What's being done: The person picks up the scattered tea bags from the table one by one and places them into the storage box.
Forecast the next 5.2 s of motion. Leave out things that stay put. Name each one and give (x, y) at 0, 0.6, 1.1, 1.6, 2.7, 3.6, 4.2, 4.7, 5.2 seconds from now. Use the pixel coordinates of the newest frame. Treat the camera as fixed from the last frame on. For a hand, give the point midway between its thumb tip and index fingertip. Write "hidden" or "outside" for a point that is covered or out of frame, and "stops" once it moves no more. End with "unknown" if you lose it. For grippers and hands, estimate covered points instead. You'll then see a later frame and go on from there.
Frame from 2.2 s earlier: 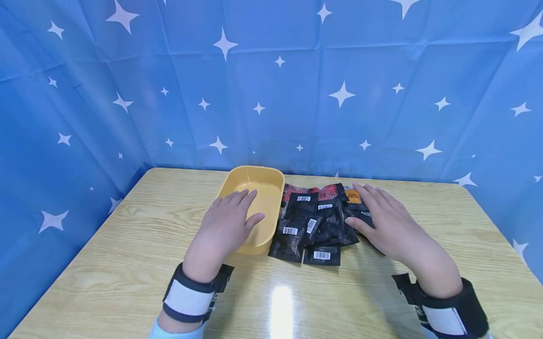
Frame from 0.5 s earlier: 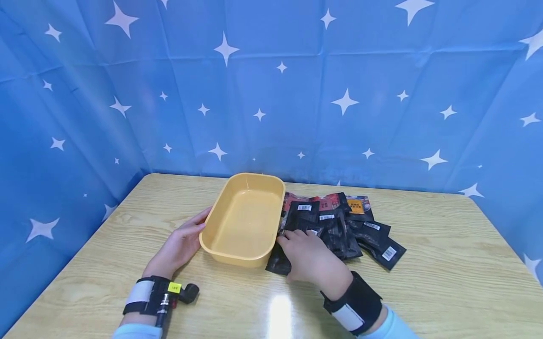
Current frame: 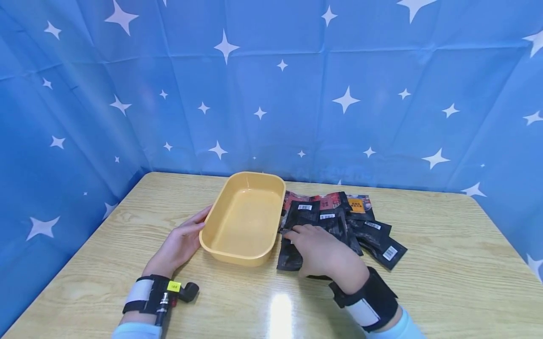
black tea bag with barcode: (289, 254) (281, 218) (220, 228) (232, 233) stops
black tea bag with barcode: (311, 237) (311, 237) (311, 237) (311, 237) (295, 237) (302, 216) (255, 218) (246, 240) (246, 240)
right hand: (290, 254) (279, 223) (220, 234) (235, 233) (291, 239) (304, 215) (254, 224) (239, 236) (258, 224)

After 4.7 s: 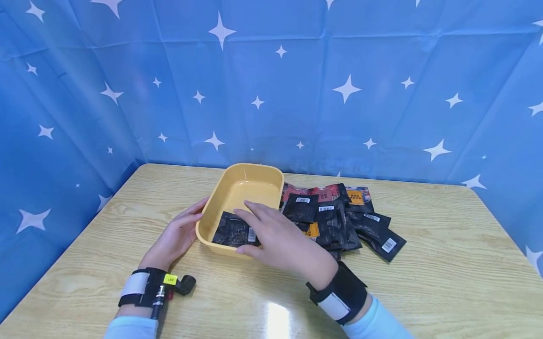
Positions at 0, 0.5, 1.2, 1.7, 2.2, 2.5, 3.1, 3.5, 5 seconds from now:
tea bag with orange label: (313, 231) (313, 231) (313, 231) (313, 231) (307, 234) (309, 232) (315, 222) (299, 207) (239, 225)
right hand: (236, 230) (256, 218) (309, 221) (311, 233) (312, 234) (317, 229) (320, 214) (312, 200) (240, 223)

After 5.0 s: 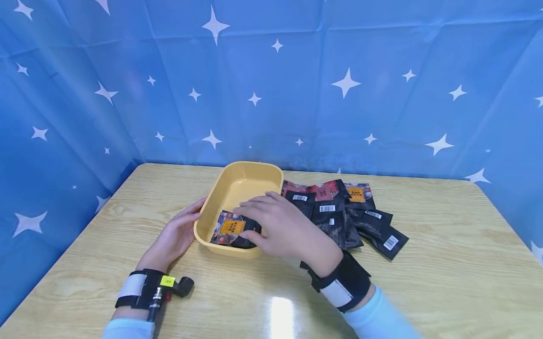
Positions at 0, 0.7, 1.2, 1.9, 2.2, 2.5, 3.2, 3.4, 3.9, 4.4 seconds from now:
tea bag with orange label: (232, 229) (217, 228) stops
black tea bag with green label: (300, 202) (291, 201) (291, 205) (296, 194) (289, 183) (261, 190) (240, 221) stops
right hand: (238, 224) (284, 195) (292, 207) (299, 196) (297, 190) (266, 194) (237, 235) (259, 228) (330, 212) (370, 230)

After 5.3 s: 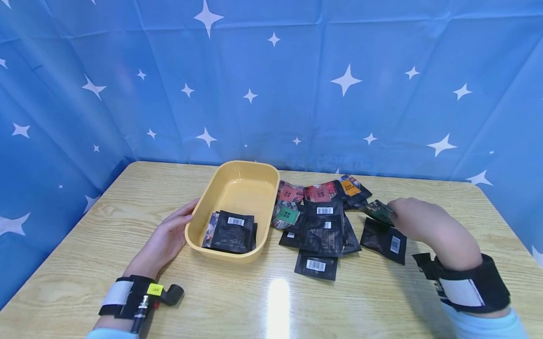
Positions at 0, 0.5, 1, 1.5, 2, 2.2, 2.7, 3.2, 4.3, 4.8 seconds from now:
black tea bag with green label: (378, 212) (357, 195) (279, 212) (228, 240) (238, 227) (241, 226) (247, 233) stops
black tea bag with green label: (384, 241) (384, 241) (384, 241) (384, 241) (384, 241) (384, 241) (384, 241) hidden (383, 238) (384, 222)
right hand: (388, 221) (358, 195) (293, 213) (243, 234) (238, 234) (247, 225) (285, 215) (337, 214) (379, 235) (384, 223)

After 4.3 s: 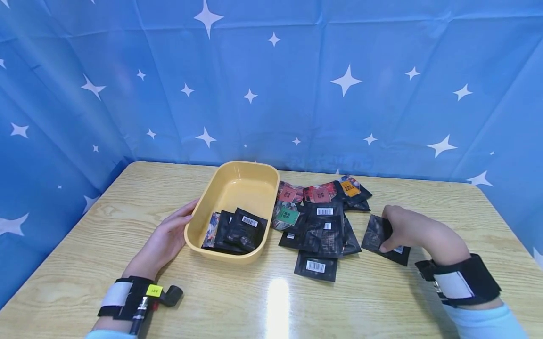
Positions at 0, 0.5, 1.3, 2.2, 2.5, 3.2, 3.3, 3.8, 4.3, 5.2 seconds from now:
black tea bag with green label: (384, 239) (384, 223) (346, 198) (244, 188) (234, 220) (238, 223) stops
black tea bag with red label: (290, 238) (290, 238) (290, 238) (290, 238) (290, 238) (290, 238) (290, 238) (290, 238) (291, 238) (307, 197)
right hand: (379, 236) (384, 224) (347, 196) (256, 187) (240, 203) (254, 205) (264, 200) (292, 213) (301, 242) (318, 204)

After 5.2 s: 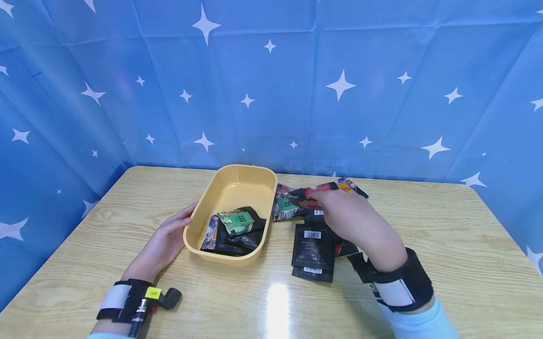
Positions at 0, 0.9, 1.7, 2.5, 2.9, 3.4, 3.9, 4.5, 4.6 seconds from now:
black tea bag with red label: (304, 198) (244, 187) (239, 210) (246, 212) stops
black tea bag with barcode: (313, 246) (313, 246) (313, 246) (313, 246) (300, 247) (298, 248) (294, 229) (297, 226) (298, 223)
right hand: (315, 205) (255, 190) (237, 199) (286, 224) (300, 244) (301, 254) (301, 231) (309, 227) (309, 224)

